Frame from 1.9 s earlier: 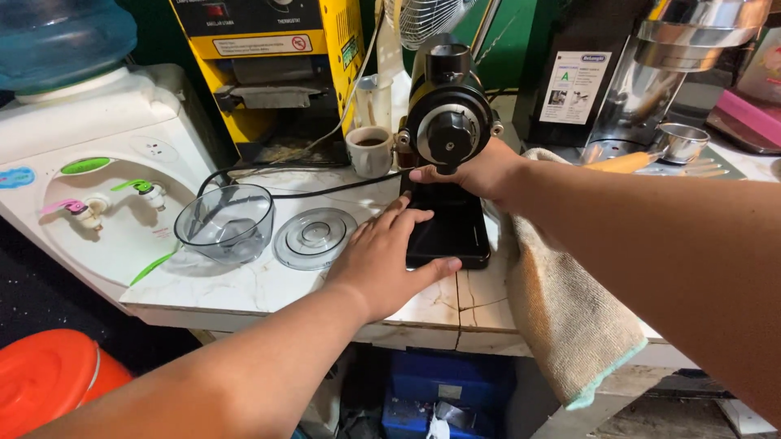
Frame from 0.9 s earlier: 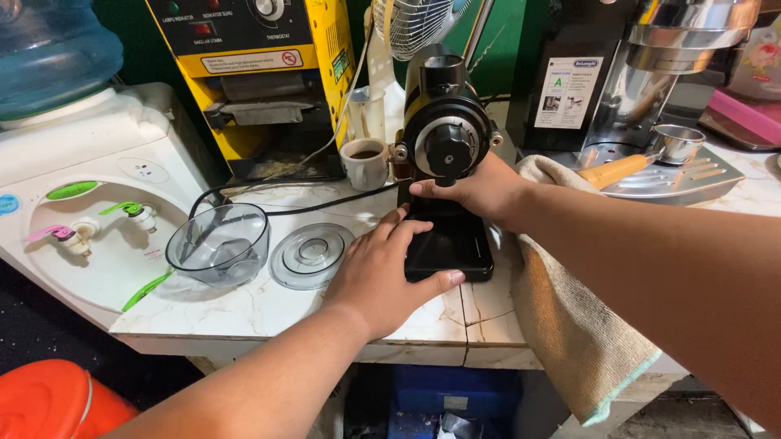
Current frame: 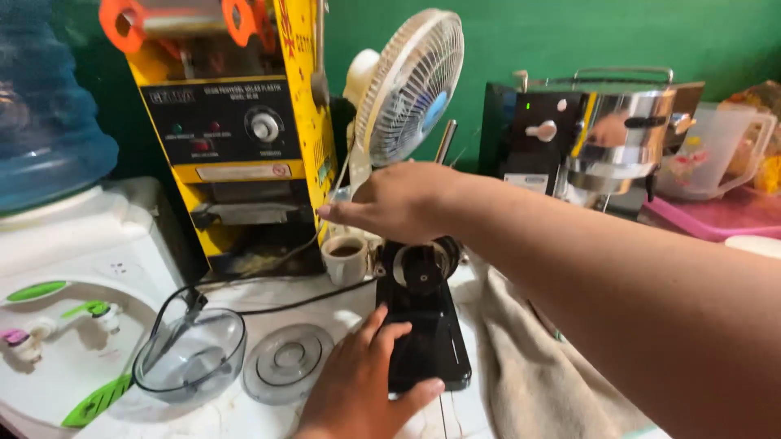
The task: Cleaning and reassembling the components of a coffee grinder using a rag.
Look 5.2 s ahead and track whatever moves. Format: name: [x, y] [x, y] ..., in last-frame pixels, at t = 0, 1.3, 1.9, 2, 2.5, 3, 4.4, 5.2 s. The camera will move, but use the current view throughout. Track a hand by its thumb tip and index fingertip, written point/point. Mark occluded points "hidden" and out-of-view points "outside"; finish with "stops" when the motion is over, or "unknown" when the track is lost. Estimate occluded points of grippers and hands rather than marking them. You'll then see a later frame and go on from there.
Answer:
left hand: [435, 386]/[404, 316] [439, 381]/[377, 300] [432, 384]/[371, 315] [430, 380]/[369, 305] [443, 390]/[384, 310] [443, 399]/[381, 316] [438, 392]/[373, 308] [443, 386]/[376, 301]
right hand: [325, 206]/[375, 220] [302, 167]/[311, 141] [300, 149]/[297, 119] [294, 166]/[285, 132] [336, 146]/[334, 125] [314, 164]/[333, 134] [451, 177]/[414, 210] [477, 263]/[467, 238]

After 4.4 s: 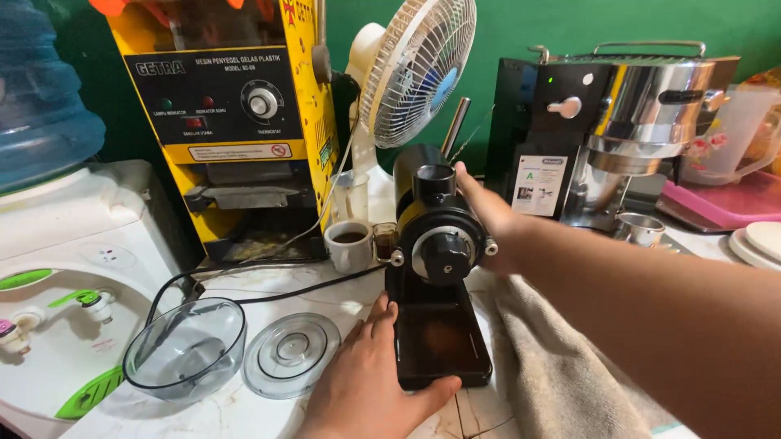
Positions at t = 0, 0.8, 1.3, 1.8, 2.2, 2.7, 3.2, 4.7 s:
beige rag with teal trim: [555, 366] [555, 366] outside hidden outside outside outside outside
left hand: [448, 388]/[380, 301] [453, 381]/[383, 293] [442, 381]/[391, 298] outside outside [596, 385]/[579, 370] [430, 384]/[400, 336] [396, 377]/[381, 350]
right hand: [461, 164]/[421, 199] [488, 255]/[477, 228] [631, 406]/[625, 367] outside outside outside [700, 340]/[714, 336] outside/[695, 421]

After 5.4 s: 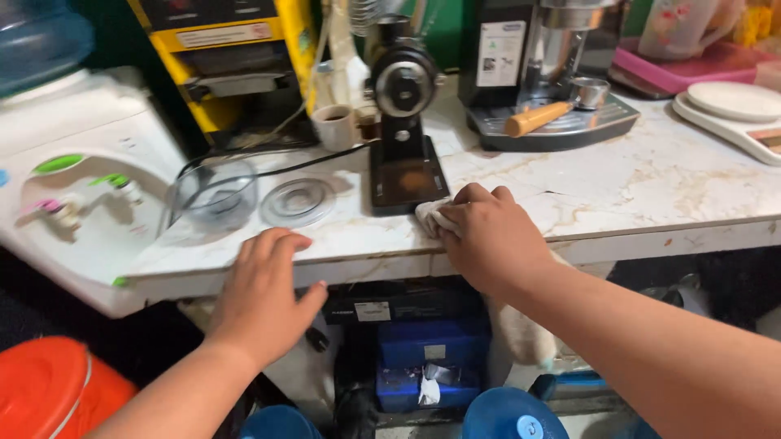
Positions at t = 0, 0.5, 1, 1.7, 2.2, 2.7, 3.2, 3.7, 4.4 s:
beige rag with teal trim: [506, 311] [404, 317] [407, 280] [413, 427] [509, 327] [549, 266] [368, 365] outside [729, 138]
left hand: [321, 286]/[308, 241] [298, 319]/[289, 242] outside [291, 436]/[297, 410] unknown
right hand: [451, 237]/[444, 217] [333, 285]/[321, 269] [331, 225]/[343, 212] [348, 408]/[346, 402] [472, 269]/[459, 261] [492, 206]/[472, 178] [382, 266]/[365, 260] [323, 403]/[284, 431] [756, 115]/[717, 104]

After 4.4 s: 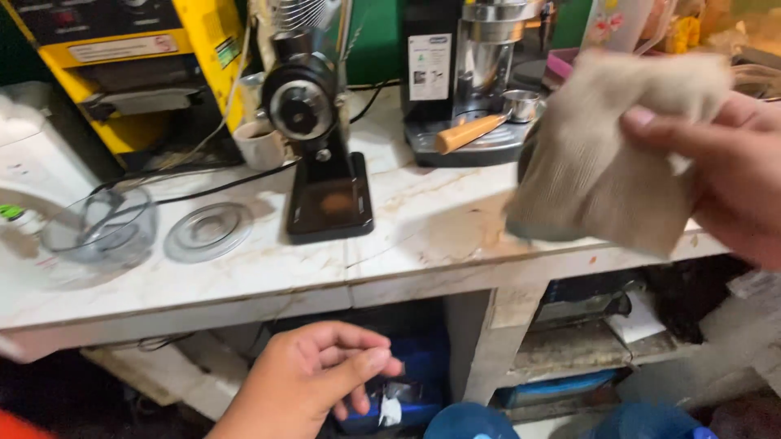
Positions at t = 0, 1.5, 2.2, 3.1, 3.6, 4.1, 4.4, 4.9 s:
left hand: [380, 351]/[384, 345] [295, 342]/[331, 356] [255, 296]/[286, 320] [43, 406]/[74, 396] unknown
right hand: [631, 136]/[602, 124] [357, 198]/[338, 168] [352, 198]/[333, 180] [273, 348]/[265, 283] [342, 234]/[316, 181] [284, 310]/[229, 355] [473, 176]/[362, 228] outside/[709, 327]

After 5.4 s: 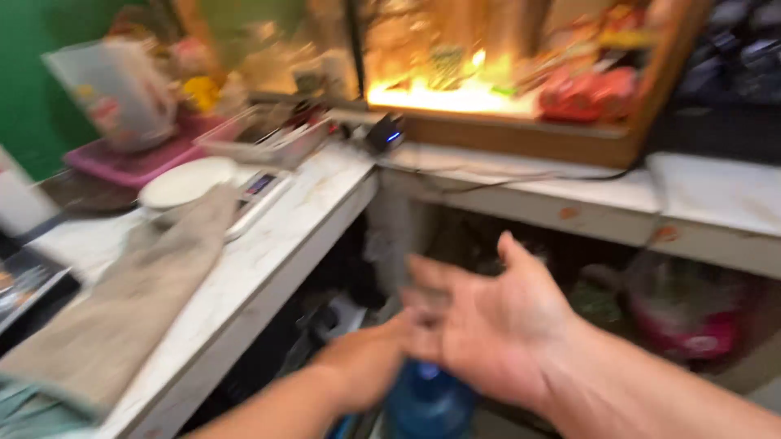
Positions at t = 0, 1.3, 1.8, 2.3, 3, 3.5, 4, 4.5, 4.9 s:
beige rag with teal trim: [128, 305] [128, 305] [128, 305] [124, 348] outside outside outside outside outside
left hand: [411, 320]/[413, 322] [265, 163]/[395, 183] [185, 356]/[101, 325] [27, 350]/outside outside unknown
right hand: [498, 219]/[406, 258] [413, 327]/[418, 249] outside [487, 430]/[464, 422] outside unknown

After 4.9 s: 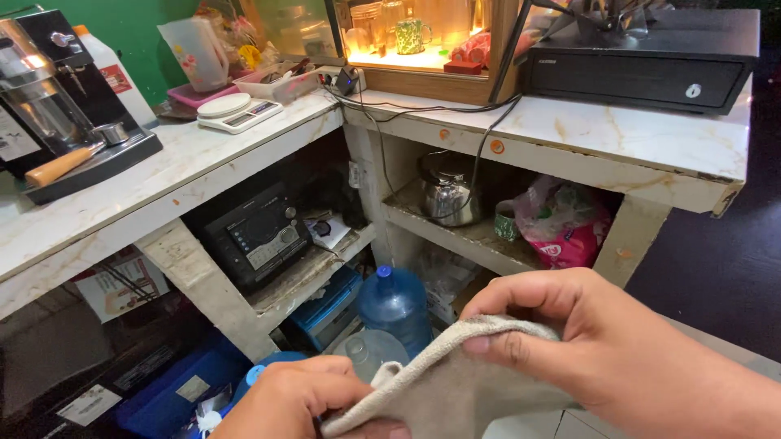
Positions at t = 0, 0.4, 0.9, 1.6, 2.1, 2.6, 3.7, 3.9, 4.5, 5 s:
beige rag with teal trim: [451, 384] [471, 388] [450, 292] [445, 329] [433, 324] [397, 277] [369, 276] [395, 247] [460, 170] [476, 272]
left hand: outside/[383, 423] outside [391, 354]/[407, 340] [385, 234]/[427, 247] [347, 240]/[390, 256] [324, 191]/[388, 203] [194, 270]/[228, 257] [208, 255]/[246, 247] [313, 185]/[318, 128] [450, 275]/[432, 208]
right hand: [471, 350]/[460, 346] [496, 334]/[480, 338] [465, 188]/[463, 198] [492, 299]/[454, 308] [523, 234]/[480, 280] [478, 276]/[415, 304] [472, 238]/[470, 227] [507, 205]/[514, 206] [650, 65]/[617, 49] [472, 265]/[446, 203]

